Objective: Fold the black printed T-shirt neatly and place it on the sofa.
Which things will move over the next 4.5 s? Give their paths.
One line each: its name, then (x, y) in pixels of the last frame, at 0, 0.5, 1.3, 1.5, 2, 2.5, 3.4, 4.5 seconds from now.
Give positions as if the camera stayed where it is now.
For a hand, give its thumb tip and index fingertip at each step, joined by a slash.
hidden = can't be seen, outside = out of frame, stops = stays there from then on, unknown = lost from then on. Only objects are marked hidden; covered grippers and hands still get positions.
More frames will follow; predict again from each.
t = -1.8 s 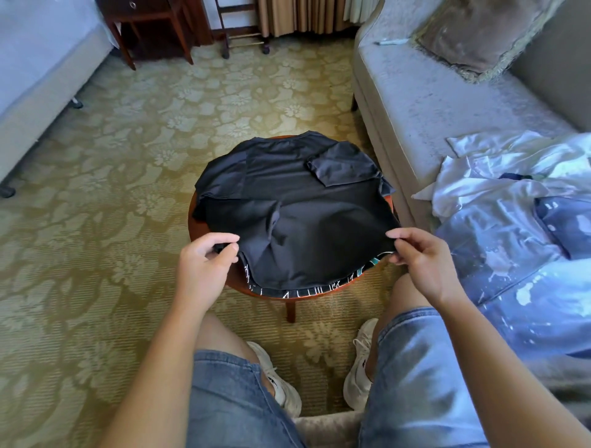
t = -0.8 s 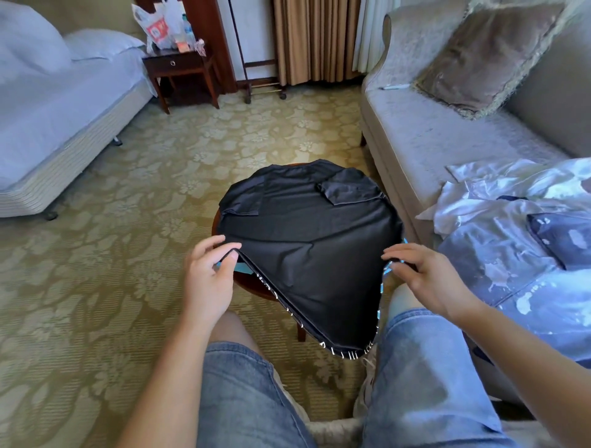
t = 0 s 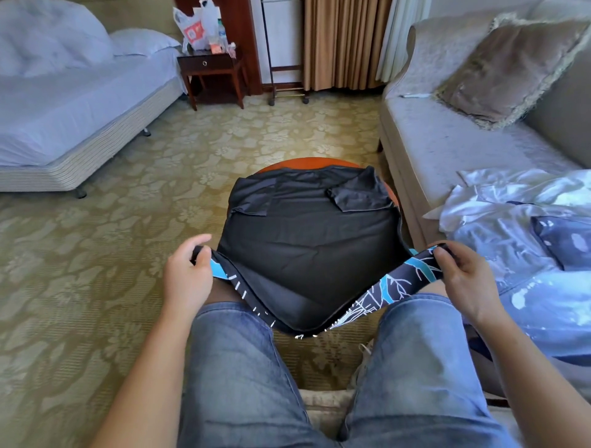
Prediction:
black printed T-shirt: (312, 246) (311, 212) (311, 203) (308, 203) (308, 215) (310, 225) (305, 225) (345, 210)
left hand: (202, 250)/(211, 236) (203, 181)/(205, 173) (254, 165)/(242, 153) (273, 199)/(259, 186) (273, 221)/(258, 211) (254, 233)/(231, 220) (238, 232)/(235, 218) (381, 213)/(374, 197)
right hand: (435, 250)/(424, 256) (425, 173)/(416, 176) (367, 164)/(383, 157) (345, 202)/(357, 192) (358, 225)/(372, 214) (338, 232)/(348, 218) (327, 249)/(337, 231) (411, 218)/(404, 224)

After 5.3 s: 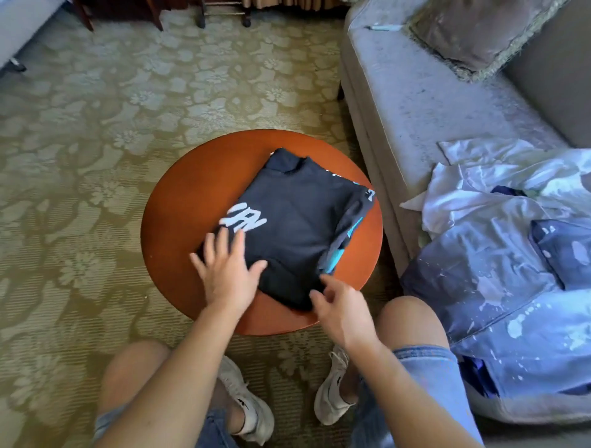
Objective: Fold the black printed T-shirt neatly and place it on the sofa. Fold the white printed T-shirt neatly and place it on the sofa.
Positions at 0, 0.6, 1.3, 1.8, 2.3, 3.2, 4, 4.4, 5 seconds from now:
black printed T-shirt: (291, 226) (278, 224) (283, 265) (283, 267) (327, 286) outside outside stops
white and blue-grey printed T-shirt: (508, 286) (508, 286) (508, 286) (508, 286) (508, 286) (508, 286) (508, 286) (479, 291) (507, 277)
left hand: (263, 258)/(239, 228) (237, 242)/(194, 226) (213, 271)/(185, 237) (210, 267)/(209, 245) (251, 268)/(245, 238) outside (505, 282)/(488, 250) (457, 255)/(444, 233) (565, 287)/(525, 252)
right hand: (314, 290)/(312, 279) (296, 245)/(301, 239) (341, 253)/(370, 226) (344, 256)/(354, 216) (406, 273)/(398, 244) outside (571, 310)/(583, 294) (568, 278)/outside (586, 332)/outside

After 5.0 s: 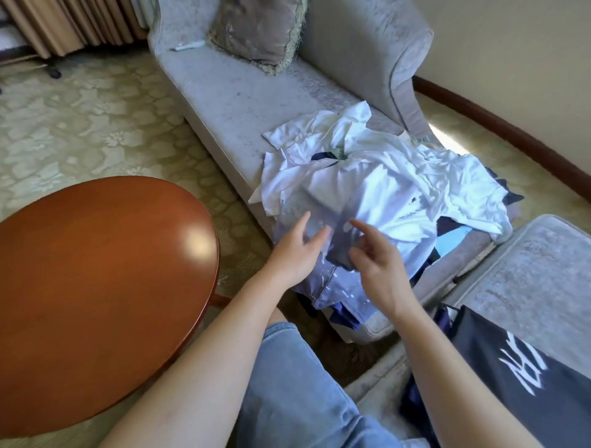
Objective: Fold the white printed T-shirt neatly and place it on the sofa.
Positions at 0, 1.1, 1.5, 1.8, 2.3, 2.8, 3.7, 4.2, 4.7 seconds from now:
white and blue-grey printed T-shirt: (356, 222) (332, 256) (349, 255) (344, 255) (347, 250) (345, 251) (311, 244) outside outside
left hand: (329, 224)/(309, 207) (313, 251)/(301, 233) (370, 264)/(342, 253) (358, 262)/(353, 267) (356, 264)/(355, 257) (363, 237)/(355, 212) (253, 53)/(233, 102) unknown
right hand: (354, 251)/(347, 221) (351, 268)/(362, 225) (385, 316)/(368, 266) (388, 319)/(373, 276) (409, 311)/(416, 297) (388, 246)/(384, 259) (371, 218)/(394, 242) unknown

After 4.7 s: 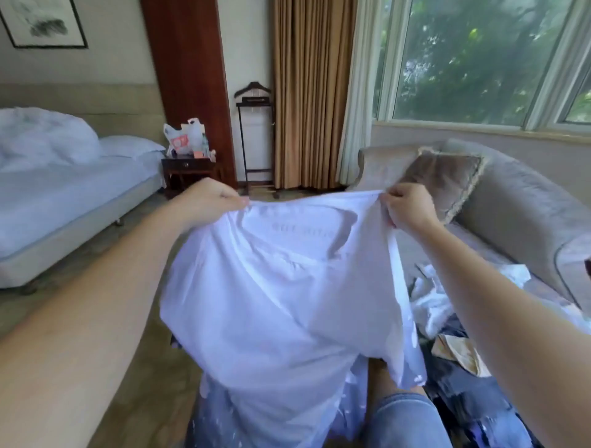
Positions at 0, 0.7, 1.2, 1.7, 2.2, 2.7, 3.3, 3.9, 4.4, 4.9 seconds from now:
white and blue-grey printed T-shirt: (291, 314) (289, 299) (291, 295) (292, 289) (288, 284) (289, 289) (296, 286) (298, 286) (298, 283) (291, 285)
left hand: (249, 200)/(246, 213) (267, 310)/(263, 305) (280, 328)/(269, 316) (254, 334)/(252, 330) (236, 317)/(235, 321) (222, 320)/(223, 321) (248, 296)/(251, 291) (246, 307)/(249, 302) (233, 299)/(238, 296) (228, 299)/(233, 298)
right hand: (386, 194)/(388, 211) (316, 318)/(319, 313) (328, 326)/(331, 311) (335, 321)/(333, 326) (335, 301)/(334, 305) (350, 324)/(347, 322) (358, 330)/(353, 323) (366, 302)/(362, 304) (371, 297)/(366, 293) (352, 296)/(345, 292)

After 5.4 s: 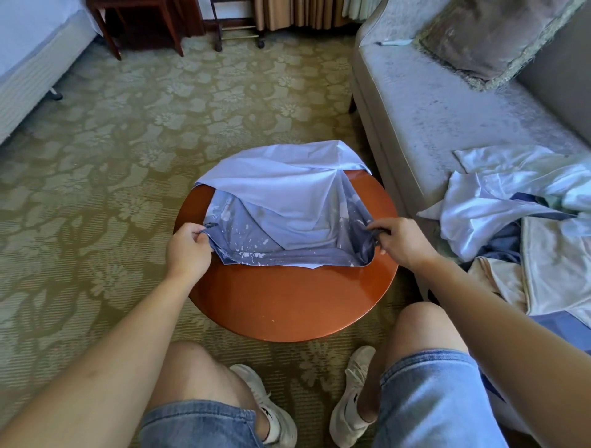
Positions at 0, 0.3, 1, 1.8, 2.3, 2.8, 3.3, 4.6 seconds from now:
white and blue-grey printed T-shirt: (286, 205) (290, 211) (295, 241) outside (270, 157) (295, 290) (290, 254) (295, 262)
right hand: (384, 233)/(367, 229) (407, 225)/(391, 230) unknown

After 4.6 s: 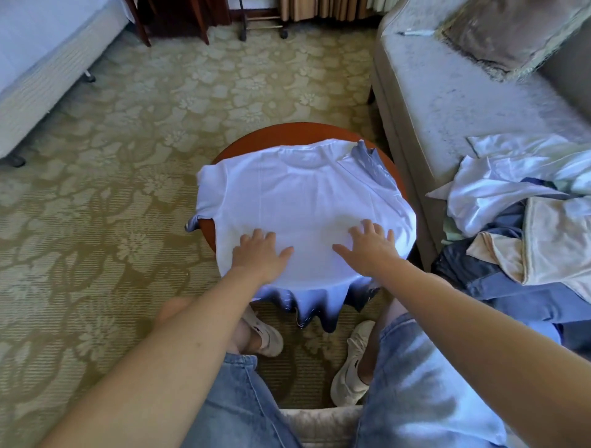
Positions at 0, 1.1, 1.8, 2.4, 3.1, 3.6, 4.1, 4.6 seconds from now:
white and blue-grey printed T-shirt: (307, 222) (318, 216) (304, 212) (305, 211) (296, 217) (297, 213) (298, 211) (287, 215)
left hand: (290, 244)/(271, 235) (230, 194)/(198, 178) (183, 190)/(158, 173) (226, 146)/(205, 126) (241, 193)/(226, 177) (326, 191)/(314, 170) (327, 194)/(315, 175) (263, 195)/(244, 180)
right hand: (335, 243)/(350, 226) (301, 203)/(313, 182) (263, 198)/(274, 177) (274, 190)/(285, 168) (284, 194)/(298, 176) (395, 181)/(417, 176) (360, 176)/(373, 157) (325, 208)/(336, 187)

